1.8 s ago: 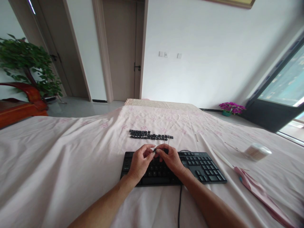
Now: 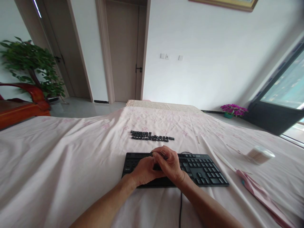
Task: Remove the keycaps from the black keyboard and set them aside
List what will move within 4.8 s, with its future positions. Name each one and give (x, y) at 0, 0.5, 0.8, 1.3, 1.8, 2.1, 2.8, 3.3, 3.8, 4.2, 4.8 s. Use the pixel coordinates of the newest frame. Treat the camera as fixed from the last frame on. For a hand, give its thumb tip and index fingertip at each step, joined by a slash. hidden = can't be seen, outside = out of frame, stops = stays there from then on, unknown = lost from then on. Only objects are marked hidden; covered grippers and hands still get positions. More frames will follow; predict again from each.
wire keycap puller with black handle: (161, 158) (159, 160) (159, 160) (159, 161) (159, 161) (159, 161) (161, 162) (167, 159) (171, 155) (171, 154) (174, 155)
black keycap: (152, 154) (155, 151) (165, 131) (155, 132) (153, 133) stops
left hand: (166, 173)/(166, 169) (164, 165)/(164, 165) (164, 164)/(165, 165) (162, 164)/(164, 164) (162, 164)/(165, 164) (162, 165)/(165, 164) (164, 166)/(162, 169) (159, 156)/(160, 156) (155, 152)/(156, 152) (156, 158)/(160, 157) (157, 160)/(160, 159)
right hand: (154, 153)/(153, 154) (159, 150)/(156, 151) (167, 130)/(166, 132) (157, 130)/(156, 131) (155, 132)/(155, 133) (156, 130)/(155, 131) (160, 154)/(151, 155) (162, 151)/(164, 161) (169, 146)/(165, 158) (169, 146)/(165, 158) (175, 149)/(170, 159)

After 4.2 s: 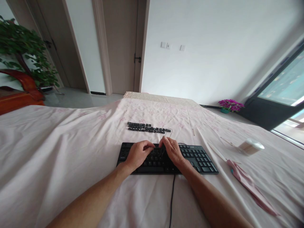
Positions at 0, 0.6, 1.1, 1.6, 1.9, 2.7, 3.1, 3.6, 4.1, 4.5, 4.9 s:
left hand: (152, 148)/(155, 147) (152, 150)/(156, 149) (155, 157)/(159, 154) (154, 153)/(157, 151) (154, 152)/(157, 151) (154, 151)/(157, 154) (158, 153)/(158, 154) (160, 154)/(160, 153) (158, 150)/(160, 147) (154, 139)/(154, 137) (156, 142)/(154, 138)
right hand: (164, 136)/(160, 147) (171, 140)/(165, 148) (168, 138)/(164, 148) (167, 138)/(162, 147) (162, 142)/(159, 149) (159, 145)/(157, 154) (161, 145)/(158, 153) (165, 142)/(160, 152) (168, 139)/(160, 144) (166, 141)/(160, 140) (167, 138)/(162, 134)

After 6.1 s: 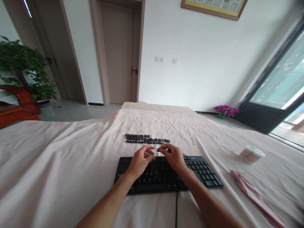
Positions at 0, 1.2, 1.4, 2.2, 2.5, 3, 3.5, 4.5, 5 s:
wire keycap puller with black handle: (167, 150) hidden hidden (171, 149) (170, 155) (166, 160) hidden hidden hidden
black keycap: (159, 149) (152, 136) stops
left hand: (154, 155)/(154, 149) (154, 158)/(157, 155) (154, 157)/(157, 155) (155, 160)/(159, 159) (156, 163)/(161, 161) (159, 166)/(159, 166) (160, 167)/(159, 169) (162, 166)/(159, 168) (164, 164)/(161, 168)
right hand: (161, 148)/(160, 150) (153, 134)/(154, 134) (153, 135)/(153, 135) (166, 142)/(160, 147) (164, 150)/(160, 157) (161, 156)/(159, 166) (162, 159)/(158, 168) (163, 159)/(161, 169) (163, 160)/(161, 169)

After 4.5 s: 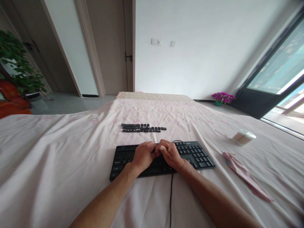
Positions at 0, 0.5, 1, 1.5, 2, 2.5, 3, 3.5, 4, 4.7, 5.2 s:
wire keycap puller with black handle: hidden hidden hidden (154, 136) (145, 135) (136, 131) stops
black keycap: hidden hidden hidden hidden (155, 143) (156, 144) (155, 148) (157, 144) (159, 139) (153, 122) (152, 124)
left hand: (158, 152)/(156, 154) (160, 150)/(157, 154) (162, 150)/(159, 154) (157, 143)/(156, 142) (155, 140)/(154, 139) (146, 136)/(145, 135) stops
right hand: (159, 145)/(157, 155) (159, 146)/(158, 155) (161, 147)/(159, 154) (166, 137)/(159, 134) (158, 142)/(154, 140) (160, 145)/(155, 145) (157, 150)/(154, 148) (159, 147)/(155, 142) (158, 142)/(158, 137) (154, 122)/(152, 120) (153, 123)/(152, 122)

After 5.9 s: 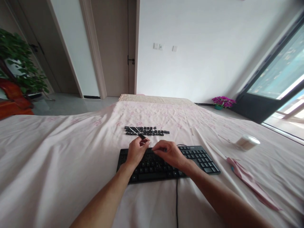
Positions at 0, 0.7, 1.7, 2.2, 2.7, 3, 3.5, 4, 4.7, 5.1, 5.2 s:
right hand: (156, 150)/(152, 150) (160, 175)/(155, 171) (179, 154)/(175, 148) (165, 163)/(161, 159) (165, 162)/(160, 162) stops

